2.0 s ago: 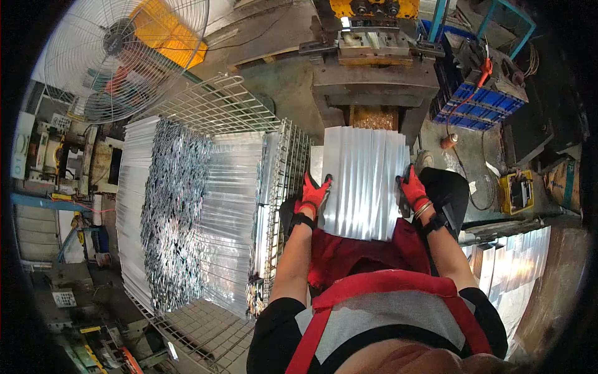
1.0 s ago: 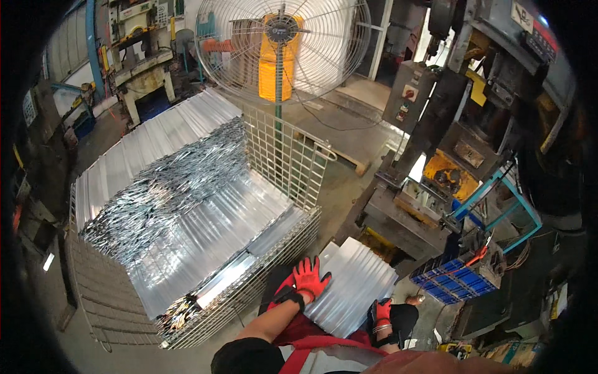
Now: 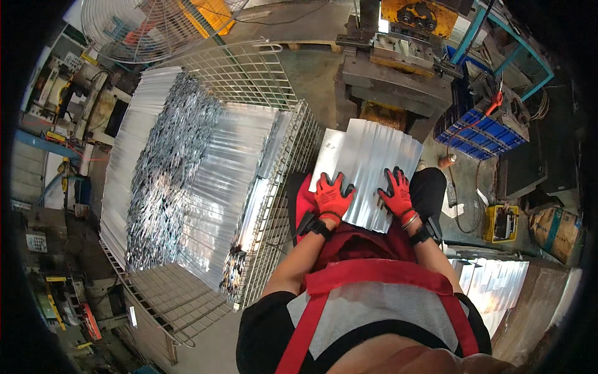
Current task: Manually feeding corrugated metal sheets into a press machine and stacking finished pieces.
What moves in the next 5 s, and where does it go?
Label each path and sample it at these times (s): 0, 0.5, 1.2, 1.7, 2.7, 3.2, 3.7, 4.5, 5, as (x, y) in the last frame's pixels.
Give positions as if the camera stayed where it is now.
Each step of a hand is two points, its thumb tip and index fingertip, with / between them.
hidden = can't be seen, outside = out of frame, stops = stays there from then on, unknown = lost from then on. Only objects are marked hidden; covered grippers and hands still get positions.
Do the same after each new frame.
stack of silver metal strips: (376, 173) (377, 170) (371, 169) (370, 164) (362, 172) stops
flat silver metal strip: hidden hidden hidden hidden (389, 158) (379, 160) (386, 154) (383, 153) (377, 152)
left hand: (354, 193)/(340, 174) (353, 195)/(338, 186) (349, 205)/(324, 188) (347, 205)/(332, 193) (375, 214)/(376, 204) (377, 215)/(376, 205) (231, 168)/(214, 163) (127, 211)/(75, 261) (126, 213)/(78, 248)
right hand: (379, 193)/(388, 170) (385, 193)/(392, 174) (390, 189)/(395, 171) (393, 187)/(397, 169) (390, 185)/(389, 169) (388, 182)/(386, 170) (383, 162)/(379, 154) (367, 158)/(363, 151) (361, 157)/(357, 151)

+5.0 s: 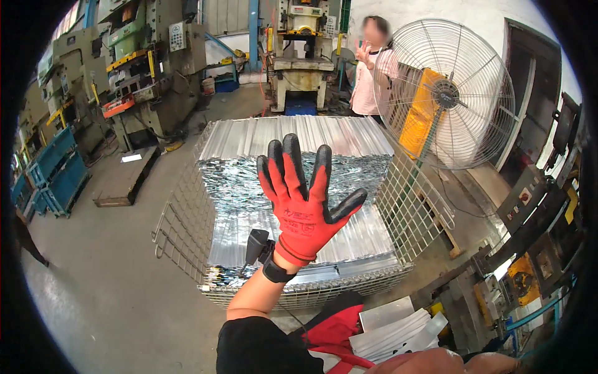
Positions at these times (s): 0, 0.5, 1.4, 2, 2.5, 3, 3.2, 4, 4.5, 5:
flat silver metal strip: (422, 337) (418, 345) (411, 355) (440, 340) (453, 333) (470, 323) (472, 319) (465, 322) stops
left hand: (356, 197)/(326, 148) (378, 291)/(368, 254) (382, 369)/(389, 355) (386, 368)/(392, 357) (417, 341)/(416, 348) (448, 328)/(445, 341) (455, 325)/(450, 337) (446, 334)/(440, 337) (425, 307)/(422, 314) (446, 327)/(438, 336)
right hand: (413, 330)/(413, 325) (413, 338)/(413, 331) (411, 360)/(412, 352) (436, 358)/(435, 350) (448, 343)/(447, 338) (464, 326)/(460, 331) (467, 320)/(464, 326) stops

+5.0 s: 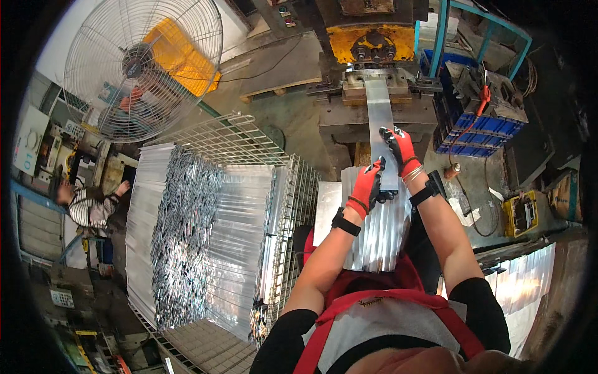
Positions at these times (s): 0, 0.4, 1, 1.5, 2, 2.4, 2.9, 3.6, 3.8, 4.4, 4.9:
flat silver metal strip: (382, 133) (384, 132) (384, 154) (352, 189) (382, 135) (381, 127) (383, 130) (382, 129) (382, 132) (377, 176) (324, 216)
left hand: (376, 160)/(383, 170) (381, 163)/(383, 171) (378, 190)/(378, 200) (334, 195)/(312, 171) (377, 171)/(397, 176) (378, 160)/(389, 165) (381, 163)/(389, 167) (380, 163)/(391, 167) (377, 162)/(389, 167) (375, 202)/(377, 197) (328, 231)/(314, 227)
right hand: (383, 129)/(384, 135) (385, 130)/(385, 135) (394, 153)/(403, 137) (390, 199)/(391, 186) (381, 121)/(391, 129) (384, 118)/(379, 117) (383, 120)/(381, 121) (383, 120)/(380, 121) (384, 120)/(380, 121) (392, 172)/(387, 162) (394, 216)/(386, 210)

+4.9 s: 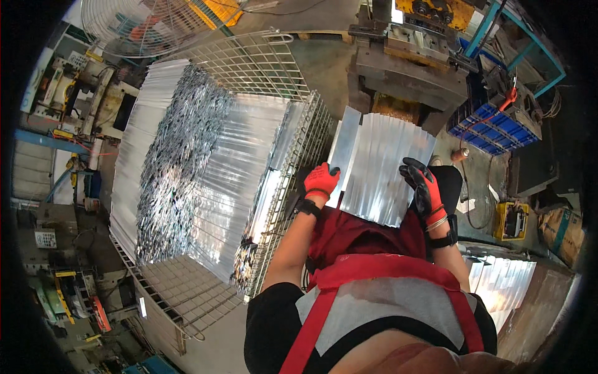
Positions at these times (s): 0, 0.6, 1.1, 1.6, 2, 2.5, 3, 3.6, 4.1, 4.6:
flat silver metal strip: hidden hidden (413, 125) (424, 87) (420, 84) (419, 90) (419, 102) (428, 110) (422, 85) (421, 88)
left hand: (339, 173)/(324, 167) (371, 197)/(358, 179) (391, 156)/(394, 148) (411, 115)/(424, 126) (413, 108)/(421, 121) (411, 114)/(417, 121) (403, 135)/(403, 144) (373, 117)/(377, 115) (415, 109)/(428, 123) (415, 112)/(424, 125)
right hand: (415, 169)/(407, 162) (411, 173)/(401, 169) (415, 124)/(411, 122) (423, 80)/(423, 84) (420, 79)/(417, 80) (419, 81)/(415, 80) (428, 95)/(435, 87) (428, 105)/(430, 107) (425, 75)/(421, 77) (422, 79)/(419, 79)

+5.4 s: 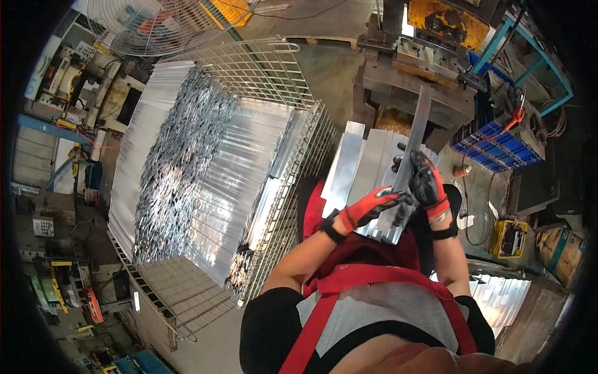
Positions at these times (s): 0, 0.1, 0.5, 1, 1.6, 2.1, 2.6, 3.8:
flat silver metal strip: (412, 154) (401, 158) (348, 168) stops
flat silver metal strip: hidden hidden hidden hidden hidden hidden (410, 148) (422, 107)
left hand: (393, 206)/(398, 197) (388, 202)/(385, 202) (351, 199)/(328, 188) (363, 216)/(352, 201) (359, 232)/(354, 204) (350, 227)/(346, 206) (388, 198)/(406, 197) (420, 132)/(424, 142)
right hand: (423, 157)/(408, 149) (419, 168)/(405, 160) (424, 189)/(411, 183) (419, 190)/(406, 185) (410, 190)/(397, 185) (409, 190)/(395, 185) (421, 155)/(413, 146) (431, 102)/(432, 110)

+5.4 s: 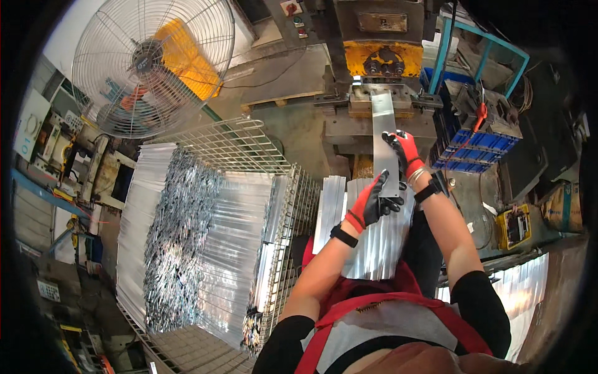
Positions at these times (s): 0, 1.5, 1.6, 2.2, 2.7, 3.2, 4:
flat silver metal strip: (385, 145) (374, 204) (353, 220) (332, 218) stops
flat silver metal strip: hidden hidden hidden hidden (378, 209) (392, 162) (386, 145)
left hand: (381, 177)/(397, 183) (365, 231)/(363, 232) (346, 241)/(341, 240) (367, 257)/(350, 243) (368, 243)/(364, 230) (376, 200)/(387, 201) (383, 175)/(393, 183)
right hand: (388, 134)/(392, 141) (383, 208)/(380, 198) (379, 225)/(376, 214) (394, 230)/(387, 225) (391, 206)/(386, 199) (396, 154)/(396, 157) (388, 133)/(391, 139)

